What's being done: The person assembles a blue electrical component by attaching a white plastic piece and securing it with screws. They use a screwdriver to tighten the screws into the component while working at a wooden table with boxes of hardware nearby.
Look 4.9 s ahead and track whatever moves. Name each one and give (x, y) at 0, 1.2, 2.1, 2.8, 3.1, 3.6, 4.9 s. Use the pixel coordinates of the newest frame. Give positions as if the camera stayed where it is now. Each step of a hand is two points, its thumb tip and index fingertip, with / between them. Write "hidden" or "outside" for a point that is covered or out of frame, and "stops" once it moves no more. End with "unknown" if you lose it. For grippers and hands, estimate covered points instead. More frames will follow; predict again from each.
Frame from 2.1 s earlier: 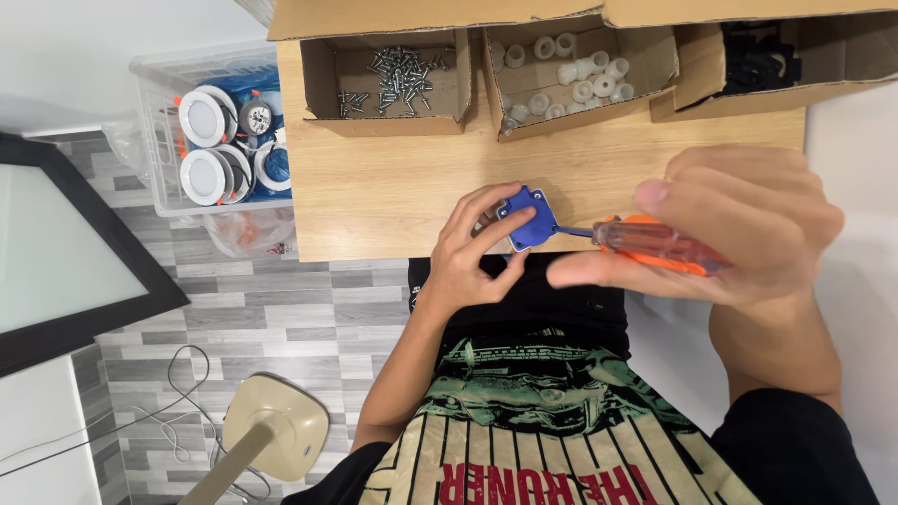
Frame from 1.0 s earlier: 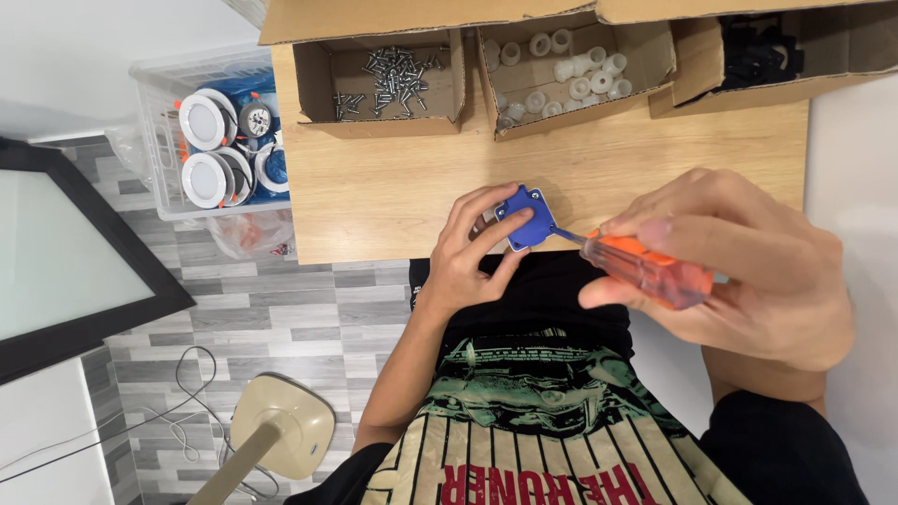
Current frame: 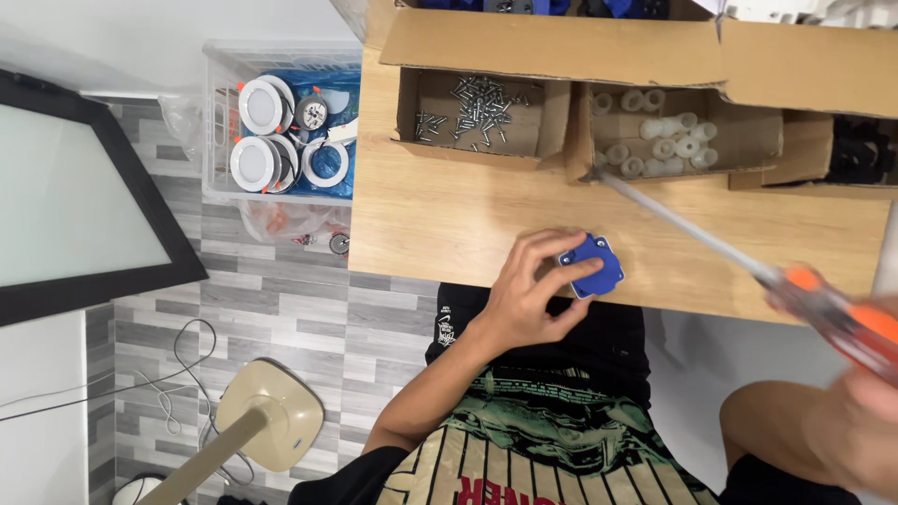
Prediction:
orange-handled screwdriver: (789, 288) (674, 164) (699, 356) (723, 346) (739, 349) (824, 367) (760, 329)
assembled blue and white socket: (592, 267) (594, 268) (591, 267) (591, 267) (591, 267) (591, 267) (582, 284)
small metal screw: (622, 275) (623, 278) (620, 280) (620, 280) (620, 280) (620, 280) (594, 260)
small metal screw: hidden (521, 102) (497, 326) (527, 311) (547, 313) (603, 343) (642, 339)
left hand: (590, 291)/(594, 263) (595, 294)/(596, 263) (501, 333)/(503, 318) (529, 314)/(526, 308) (550, 321)/(545, 312) (585, 332)/(598, 299) (570, 313)/(594, 254)
right hand: (849, 369)/(845, 315) (701, 186)/(809, 193) (769, 387)/(832, 377) (793, 379)/(862, 366) (800, 386)/(888, 374) outside (814, 325)/outside

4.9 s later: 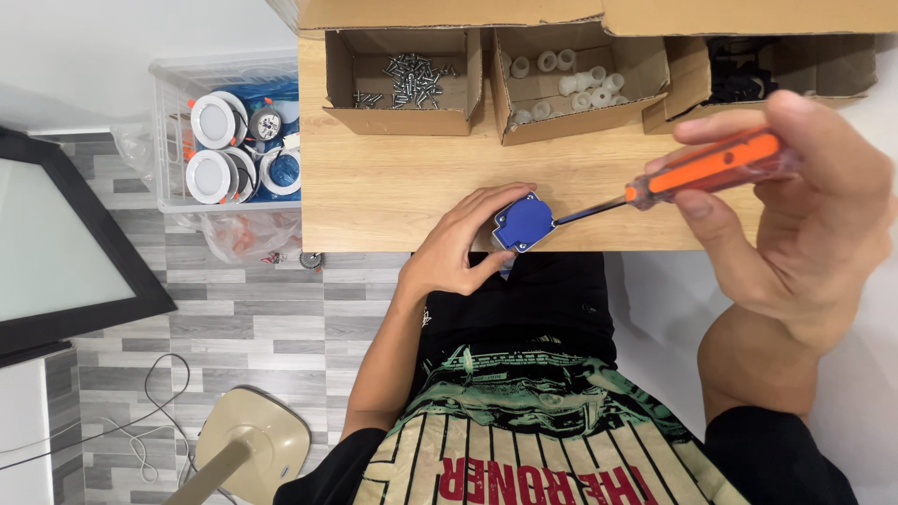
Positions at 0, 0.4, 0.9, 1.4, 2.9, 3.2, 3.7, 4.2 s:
orange-handled screwdriver: (645, 191) (632, 194) (639, 217) (630, 212) (631, 206) (625, 212) (629, 201) (625, 212)
right hand: (694, 186)/(784, 105) (612, 222)/(749, 103) (681, 238)/(714, 159) (597, 253)/(704, 141) (619, 202)/(705, 122) (616, 222)/(674, 141) (595, 205)/(696, 128) (662, 227)/(685, 152)

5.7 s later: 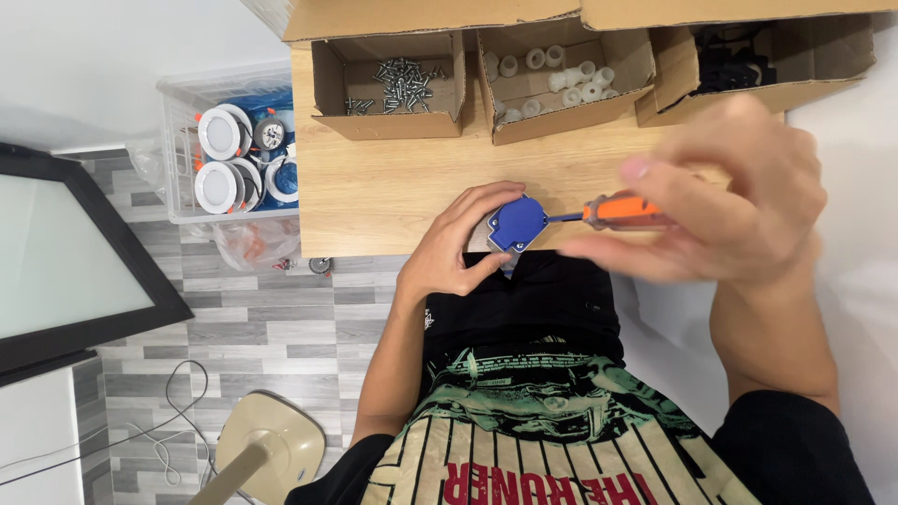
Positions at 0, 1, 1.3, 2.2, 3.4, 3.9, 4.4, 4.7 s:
orange-handled screwdriver: (600, 213) (589, 215) (586, 208) (582, 195) (669, 153) (617, 175) stops
assembled blue and white socket: (516, 224) (516, 223) (517, 223) (518, 223) (516, 227) (516, 225) (525, 226) (547, 259)
left hand: (515, 253)/(519, 194) (513, 252)/(519, 193) (516, 251)/(520, 194) (521, 254)/(520, 194) (523, 255)/(520, 196) (540, 253)/(505, 179) (535, 253)/(526, 203) (533, 277)/(551, 270)
right hand: (556, 240)/(628, 169) (630, 230)/(596, 195) (584, 241)/(608, 175) (560, 228)/(607, 151) (639, 174)/(649, 153) (582, 187)/(592, 164) (589, 198)/(594, 169) (590, 262)/(554, 211)

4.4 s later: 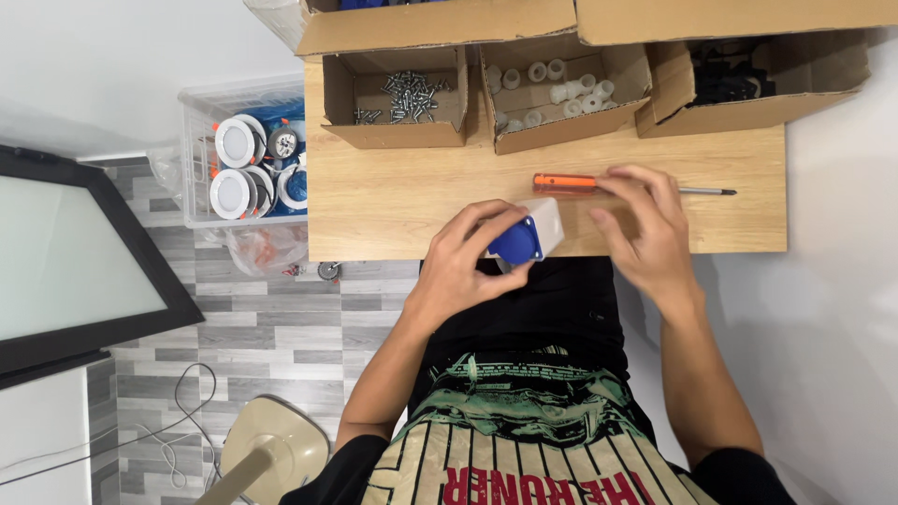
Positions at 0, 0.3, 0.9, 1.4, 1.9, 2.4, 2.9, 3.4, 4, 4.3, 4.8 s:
assembled blue and white socket: (525, 234) (546, 267) (536, 270) (531, 270) (534, 270) (505, 265) (481, 256) (199, 171) (299, 193) hidden hidden
left hand: (534, 261)/(526, 212) (532, 284)/(549, 277) (531, 302)/(534, 242) (529, 329)/(512, 215) (521, 286)/(525, 249) (498, 284)/(491, 221) (473, 299)/(446, 221) (226, 169)/(193, 158) (245, 111)/(242, 115) outside outside
right hand: (589, 208)/(594, 180) (588, 270)/(555, 221) (552, 310)/(569, 220) (551, 300)/(558, 241) (571, 273)/(546, 223) (525, 310)/(523, 242) (512, 284)/(506, 235) (510, 246)/(507, 211) (483, 244)/(483, 221) (486, 243)/(486, 227) (492, 240)/(494, 228)

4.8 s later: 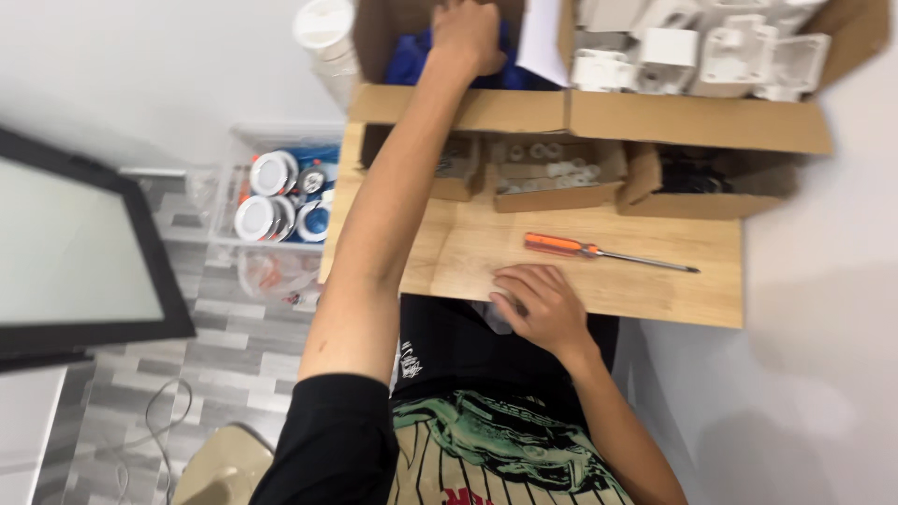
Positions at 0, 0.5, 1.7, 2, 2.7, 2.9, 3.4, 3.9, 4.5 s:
black rubber gasket: hidden hidden hidden hidden (575, 280) (538, 292) (520, 307) (516, 285) (516, 286)
right hand: (489, 292)/(492, 282) (495, 296)/(500, 289) (677, 164)/(694, 166) (700, 166)/(712, 158) (581, 292)/(600, 289) (549, 307)/(566, 293) (534, 309)/(545, 295) (535, 302)/(532, 294) (533, 298)/(528, 291)

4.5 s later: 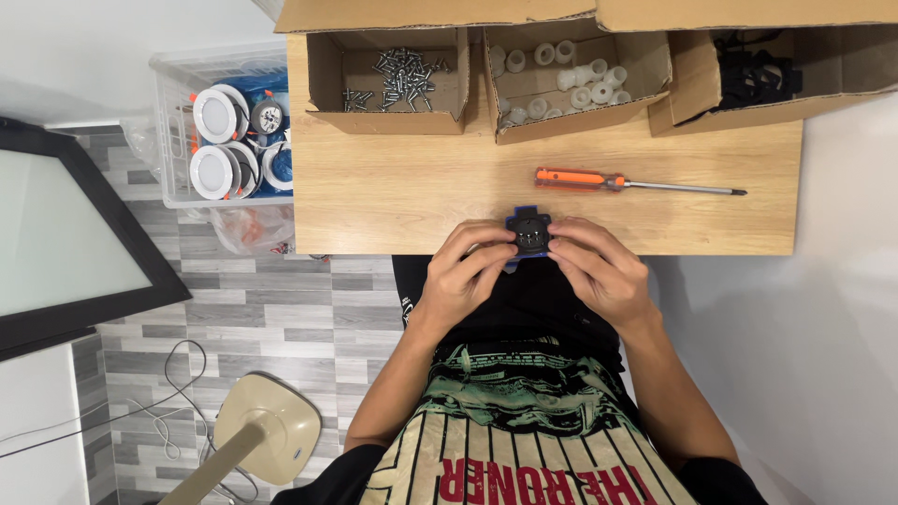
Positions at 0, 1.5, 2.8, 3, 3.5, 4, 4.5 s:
blue socket cover with black insert: (528, 233) (528, 233) (525, 236) (524, 237) (506, 238) (449, 241) (446, 250)
black rubber gasket: (529, 234) (528, 229) (525, 236) (526, 238) (509, 239) (450, 244) (453, 251)
white plastic housing: hidden hidden hidden hidden outside outside (530, 243)
left hand: (512, 244)/(520, 250) (515, 250)/(519, 250) (546, 258)/(527, 206) (543, 259)/(527, 208) (525, 265)/(499, 208) (459, 282)/(447, 212) (459, 291)/(425, 224)
right hand: (551, 246)/(544, 240) (551, 245)/(544, 245) (553, 228)/(549, 211) (551, 226)/(537, 215) outside (764, 40)/outside (520, 274)/(538, 207)

